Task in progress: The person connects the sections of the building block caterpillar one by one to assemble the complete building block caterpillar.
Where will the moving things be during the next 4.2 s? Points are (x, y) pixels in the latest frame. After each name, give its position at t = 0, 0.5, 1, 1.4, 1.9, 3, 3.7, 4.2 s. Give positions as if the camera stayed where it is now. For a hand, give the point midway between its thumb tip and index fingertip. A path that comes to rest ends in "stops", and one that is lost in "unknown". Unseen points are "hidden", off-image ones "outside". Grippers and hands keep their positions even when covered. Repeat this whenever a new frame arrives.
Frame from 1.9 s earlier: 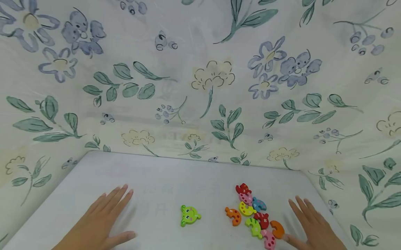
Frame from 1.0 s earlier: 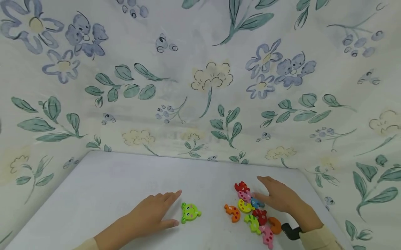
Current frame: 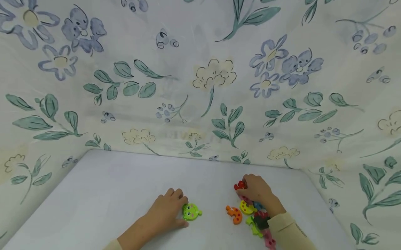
green caterpillar head block: (190, 212) (191, 211) (191, 211) (190, 211) (191, 211) (174, 217) stops
red striped block numbered 2: (241, 185) (239, 187) (224, 194) (208, 204) (203, 212) (188, 217) stops
left hand: (183, 216) (182, 215) (183, 215) (183, 215) (183, 215) (167, 220) (168, 217) (167, 214)
right hand: (237, 189) (234, 189) (219, 198) (202, 207) (197, 215) (207, 225) (228, 218) (222, 220)

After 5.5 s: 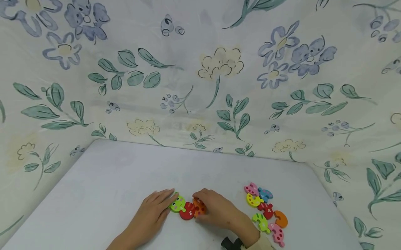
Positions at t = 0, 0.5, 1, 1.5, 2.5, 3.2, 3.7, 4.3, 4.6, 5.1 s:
red striped block numbered 2: (187, 212) (187, 212) (186, 212) (183, 211) (183, 209) (183, 209) (181, 214) stops
orange spotted block: (199, 207) (199, 206) (198, 209) (195, 209) (195, 209) (195, 209) (192, 217) (190, 221) stops
pink spotted block: (252, 189) (252, 189) (252, 189) (252, 189) (249, 188) (242, 190) (227, 206) (201, 207) (194, 207) (195, 205)
right hand: (190, 210) (189, 209) (195, 211) (233, 199) (244, 197) (238, 196) (219, 213) (195, 208) (187, 212) (186, 223)

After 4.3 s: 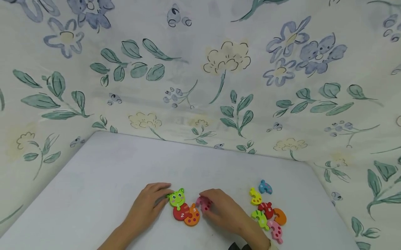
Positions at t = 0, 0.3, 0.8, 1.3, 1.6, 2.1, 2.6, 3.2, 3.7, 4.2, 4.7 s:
green caterpillar head block: (177, 199) (177, 198) (177, 198) (177, 198) (177, 198) (185, 191) (188, 188) (183, 184) stops
red striped block numbered 2: (181, 212) (181, 212) (181, 212) (181, 212) (181, 212) (183, 204) (183, 201) (179, 198) stops
orange spotted block: (192, 217) (192, 217) (192, 217) (192, 217) (192, 217) (190, 214) (186, 212) (184, 207) stops
pink spotted block: (204, 203) (196, 204) (197, 201) (197, 202) (196, 203) (199, 205) (198, 207) (195, 200) stops
green striped block: (261, 219) (261, 219) (261, 219) (261, 219) (261, 219) (261, 219) (261, 219) (259, 219) (258, 217) (235, 209) (220, 197)
left hand: (167, 196) (167, 196) (167, 196) (167, 196) (168, 196) (176, 199) (182, 208) (178, 203) unknown
right hand: (196, 205) (189, 208) (187, 219) (187, 221) (190, 217) (193, 217) (201, 212) (250, 222) (249, 219) (229, 211) (214, 199)

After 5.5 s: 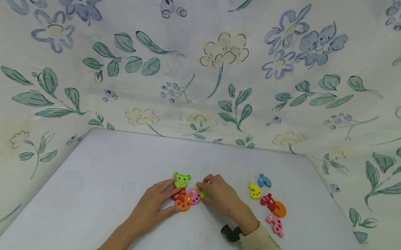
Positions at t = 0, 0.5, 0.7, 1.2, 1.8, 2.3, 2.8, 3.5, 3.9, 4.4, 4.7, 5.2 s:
pink spotted block: (277, 223) (277, 223) (277, 223) (277, 223) (271, 220) (257, 214) (239, 209) (209, 198) stops
right hand: (195, 193) (220, 204) (243, 205) (266, 226) (261, 222) (249, 217) (232, 211) (203, 199) (203, 199) (219, 203) (233, 195) (256, 185)

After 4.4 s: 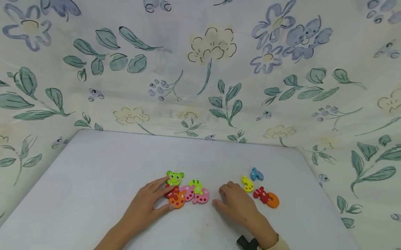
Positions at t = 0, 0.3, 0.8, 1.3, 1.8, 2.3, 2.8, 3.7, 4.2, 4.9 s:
pink spotted block: (201, 197) (201, 197) (201, 197) (201, 197) (201, 197) (201, 197) (201, 196) (239, 188) stops
blue spotted block: (256, 174) (256, 174) (255, 173) (252, 176) (247, 185) (233, 212) (209, 210) (209, 210) (209, 210) (206, 205)
yellow spotted block: (247, 184) (247, 184) (247, 184) (244, 184) (238, 186) (224, 198) (223, 197) (222, 194) stops
right hand: (212, 199) (225, 191) (248, 180) (247, 179) (242, 187) (227, 215) (199, 203) (235, 192) (213, 204) (200, 205)

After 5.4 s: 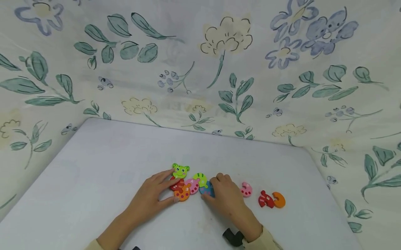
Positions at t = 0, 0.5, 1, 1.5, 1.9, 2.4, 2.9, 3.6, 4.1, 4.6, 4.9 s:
yellow spotted block: (231, 193) (230, 194) (226, 198) (224, 200) (217, 197) stops
right hand: (203, 191) (224, 198) (219, 199) (216, 199) (209, 198) (208, 197) (210, 200) (252, 194) (254, 196) stops

